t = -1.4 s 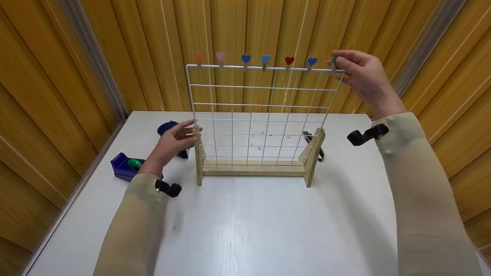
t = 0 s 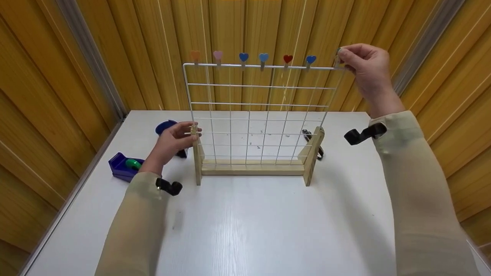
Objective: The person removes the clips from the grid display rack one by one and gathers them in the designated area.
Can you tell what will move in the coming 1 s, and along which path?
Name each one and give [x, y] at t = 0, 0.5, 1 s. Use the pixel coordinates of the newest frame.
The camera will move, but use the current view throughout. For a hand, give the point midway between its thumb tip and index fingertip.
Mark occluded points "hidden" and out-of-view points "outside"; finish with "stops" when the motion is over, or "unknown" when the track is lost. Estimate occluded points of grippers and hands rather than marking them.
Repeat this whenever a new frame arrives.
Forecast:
green heart clip: [338, 57] [343, 60] [316, 100]
right hand: [343, 54] [350, 61] [321, 102]

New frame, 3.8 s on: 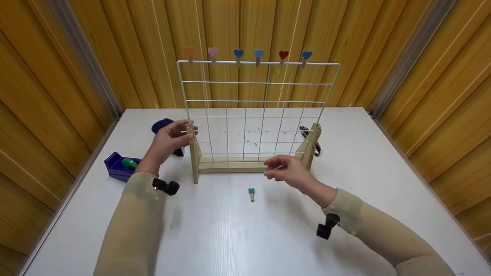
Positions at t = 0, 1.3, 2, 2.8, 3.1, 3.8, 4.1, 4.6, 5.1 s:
dark blue heart clip: [306, 57] [306, 57] [305, 57] [309, 53] [314, 46] [301, 68] [293, 93] [279, 141] [268, 176]
right hand: [269, 172] [322, 46] [309, 59] [311, 55] [317, 48] [306, 71] [296, 94] [281, 144] [270, 179]

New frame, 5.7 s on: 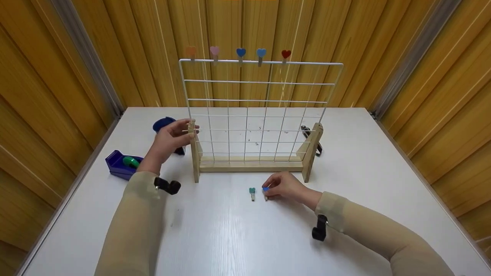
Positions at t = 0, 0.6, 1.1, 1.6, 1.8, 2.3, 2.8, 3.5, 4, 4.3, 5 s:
red heart clip: [285, 55] [285, 55] [285, 55] [285, 55] [285, 55] [285, 55] [284, 55] [284, 55] [286, 53] [287, 52] [289, 68]
right hand: [268, 193] [269, 189] [278, 154] [295, 97] [301, 68] [293, 48] [287, 59] [287, 59] [290, 56] [292, 54] [291, 69]

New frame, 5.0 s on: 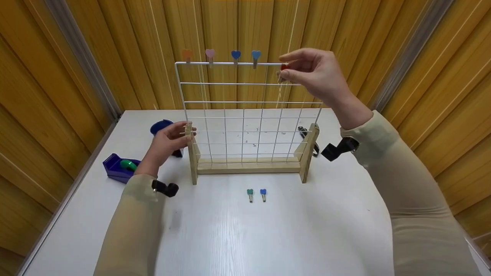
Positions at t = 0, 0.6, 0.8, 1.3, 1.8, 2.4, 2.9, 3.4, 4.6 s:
red heart clip: [284, 70] [283, 114] [283, 133] [278, 168] [274, 191] stops
right hand: [285, 71] [286, 116] [285, 135] [279, 171] [277, 193] [276, 195] [279, 183] [282, 152] [261, 49]

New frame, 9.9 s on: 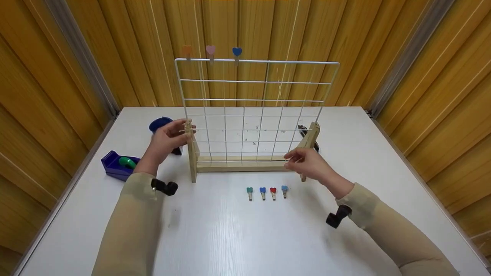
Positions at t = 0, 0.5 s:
right hand: [289, 164] [283, 111]

